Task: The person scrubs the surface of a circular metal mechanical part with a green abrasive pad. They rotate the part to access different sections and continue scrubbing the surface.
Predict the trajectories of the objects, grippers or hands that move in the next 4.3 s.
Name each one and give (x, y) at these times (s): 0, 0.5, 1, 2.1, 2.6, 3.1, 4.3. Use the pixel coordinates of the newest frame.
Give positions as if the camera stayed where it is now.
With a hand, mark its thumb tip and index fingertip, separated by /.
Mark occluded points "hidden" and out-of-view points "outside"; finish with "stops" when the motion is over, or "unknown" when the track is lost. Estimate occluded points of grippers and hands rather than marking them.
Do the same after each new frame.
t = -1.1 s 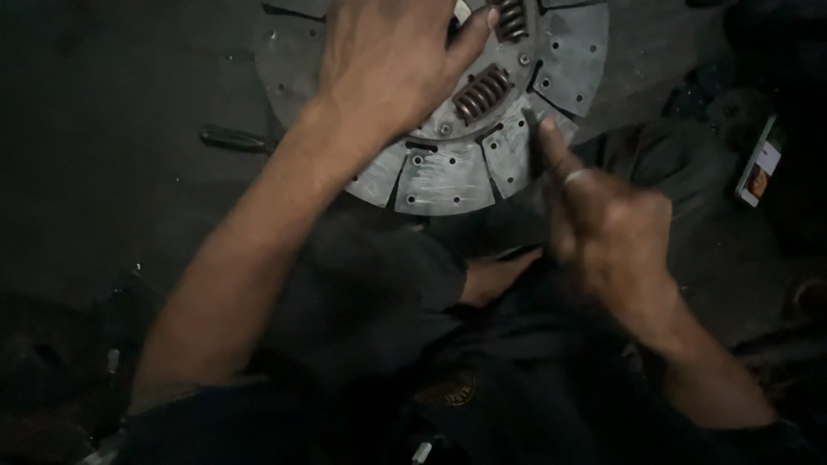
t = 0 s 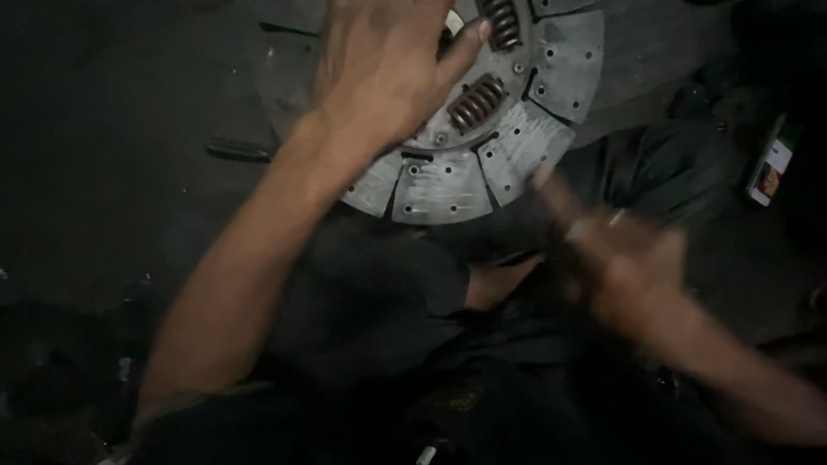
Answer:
round metal clutch disc with springs: (433, 31) (427, 31) (442, 26) hidden (461, 51) (449, 45) (453, 42)
thin dark abrasive scraping tool: (538, 194) (552, 180) (563, 184) (572, 198) (531, 228) (565, 181) (568, 186)
right hand: (569, 244)/(549, 174) (587, 227)/(561, 170) (577, 246)/(567, 181) (578, 231)/(573, 186) (552, 258)/(540, 213) (563, 223)/(564, 171) (573, 221)/(565, 167)

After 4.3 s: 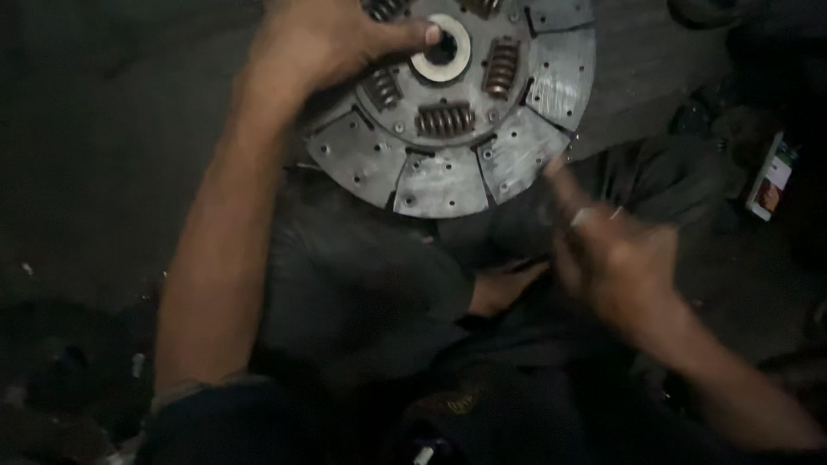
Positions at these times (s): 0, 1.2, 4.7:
thin dark abrasive scraping tool: (549, 189) (525, 188) (514, 170)
right hand: (556, 224)/(545, 169) (548, 231)/(530, 176) (551, 200)/(523, 143)

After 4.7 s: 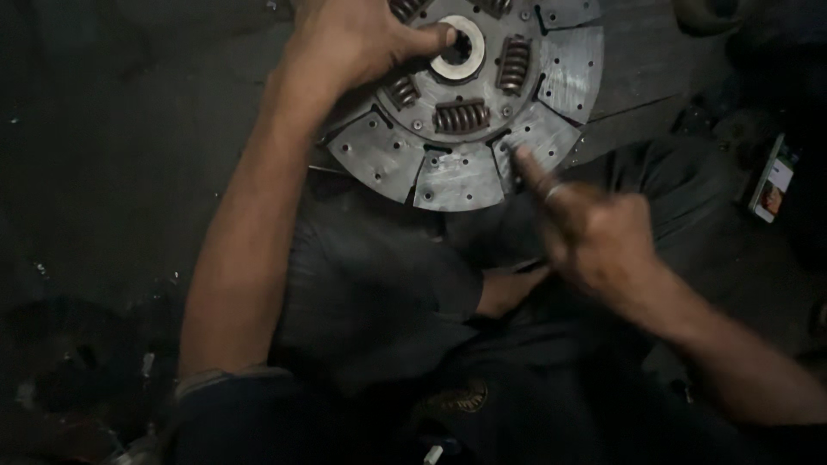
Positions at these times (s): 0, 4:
thin dark abrasive scraping tool: (519, 173) (565, 158)
right hand: (555, 202)/(528, 147) (584, 212)/(570, 160)

